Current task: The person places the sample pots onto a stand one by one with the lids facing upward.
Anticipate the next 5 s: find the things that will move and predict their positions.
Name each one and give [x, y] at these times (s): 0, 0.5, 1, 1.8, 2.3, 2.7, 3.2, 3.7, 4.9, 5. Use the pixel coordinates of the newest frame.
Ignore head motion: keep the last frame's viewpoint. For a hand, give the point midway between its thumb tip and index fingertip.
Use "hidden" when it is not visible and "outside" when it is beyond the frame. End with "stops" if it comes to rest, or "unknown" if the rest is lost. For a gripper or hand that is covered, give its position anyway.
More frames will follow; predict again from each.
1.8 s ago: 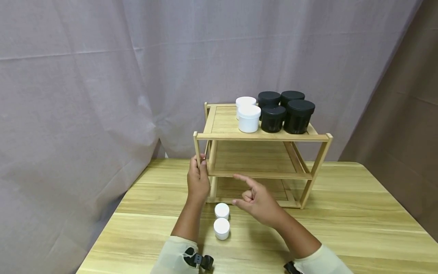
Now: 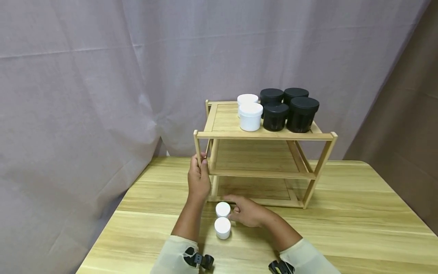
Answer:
small white lidded pot: [223, 210] [223, 210] [224, 210] [230, 209] [233, 208] [236, 206] [236, 206] [239, 199] [236, 182] [236, 180]
right hand: [232, 205] [230, 207] [230, 209] [236, 207] [240, 206] [242, 204] [242, 205] [245, 198] [243, 181] [243, 179]

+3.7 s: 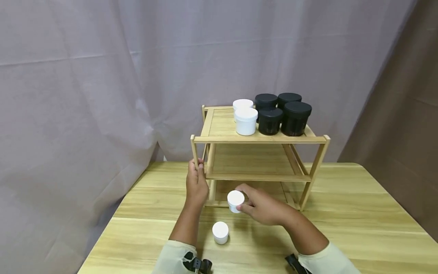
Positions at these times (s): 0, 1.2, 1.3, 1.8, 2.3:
small white lidded pot: [236, 202] [233, 185] [233, 183] [233, 167] [230, 145]
right hand: [242, 201] [239, 185] [239, 182] [240, 168] [238, 145]

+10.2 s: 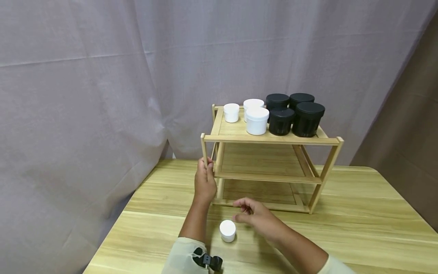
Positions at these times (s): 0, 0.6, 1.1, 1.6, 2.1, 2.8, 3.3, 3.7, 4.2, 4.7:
right hand: [239, 211] [235, 215] [236, 215] [233, 225] [233, 226] stops

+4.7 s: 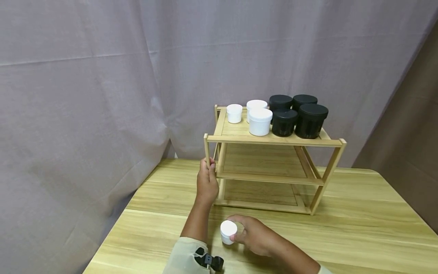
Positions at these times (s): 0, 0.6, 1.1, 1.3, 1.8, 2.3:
small white lidded pot: [229, 232] [233, 226] [235, 220] [237, 215] [242, 206] [241, 196]
right hand: [235, 229] [240, 222] [240, 216] [243, 213] [248, 203] [246, 196]

